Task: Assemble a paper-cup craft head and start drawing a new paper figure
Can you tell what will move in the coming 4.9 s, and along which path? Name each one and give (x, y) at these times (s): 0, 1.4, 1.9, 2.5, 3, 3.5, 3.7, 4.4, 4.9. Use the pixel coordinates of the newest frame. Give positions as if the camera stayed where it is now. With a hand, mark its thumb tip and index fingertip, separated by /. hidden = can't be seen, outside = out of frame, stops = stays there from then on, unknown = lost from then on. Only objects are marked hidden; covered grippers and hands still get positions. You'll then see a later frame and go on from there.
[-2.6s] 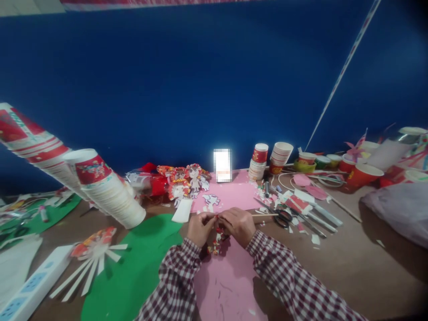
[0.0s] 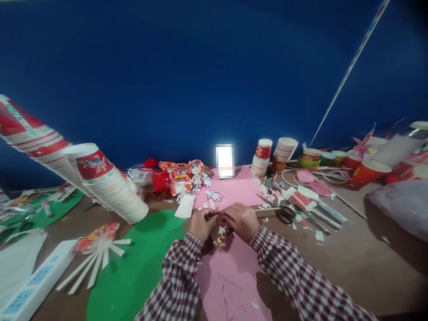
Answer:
left hand: (219, 215)/(220, 214) (221, 214)/(216, 206) (221, 216)/(216, 208) (219, 217)/(223, 212) (218, 216)/(221, 214) stops

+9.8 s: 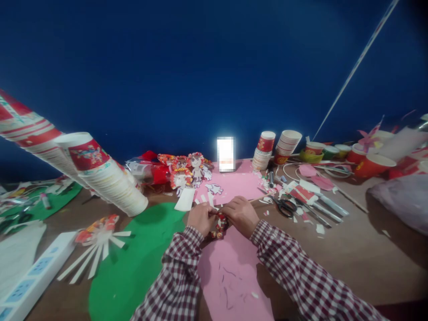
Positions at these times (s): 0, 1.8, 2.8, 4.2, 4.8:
thin wooden stick: (253, 202) hidden (262, 207) stops

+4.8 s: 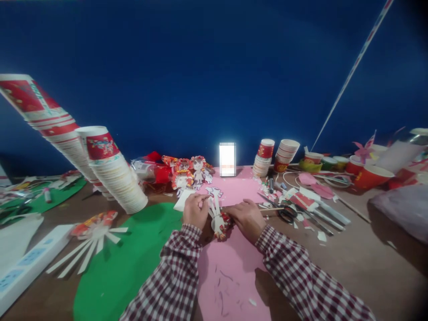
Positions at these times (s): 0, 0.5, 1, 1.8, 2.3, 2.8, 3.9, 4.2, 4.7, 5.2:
red patterned paper-cup cutout with white strips: (219, 220) (218, 218) (221, 215) (220, 212) (229, 220) (227, 222) (230, 228) (229, 230) (225, 230) (225, 232)
thin wooden stick: (261, 210) (262, 211) (264, 212) (269, 216) (258, 210) stops
left hand: (207, 199)/(209, 195) (211, 198)/(201, 191) unknown
right hand: (231, 215)/(225, 212) (232, 212)/(225, 210) (233, 211)/(227, 209) (241, 201)/(236, 195) (239, 205)/(236, 192) (238, 208)/(235, 191) (237, 208)/(233, 193) (234, 208)/(231, 195) (234, 205)/(230, 202) (233, 207)/(229, 204)

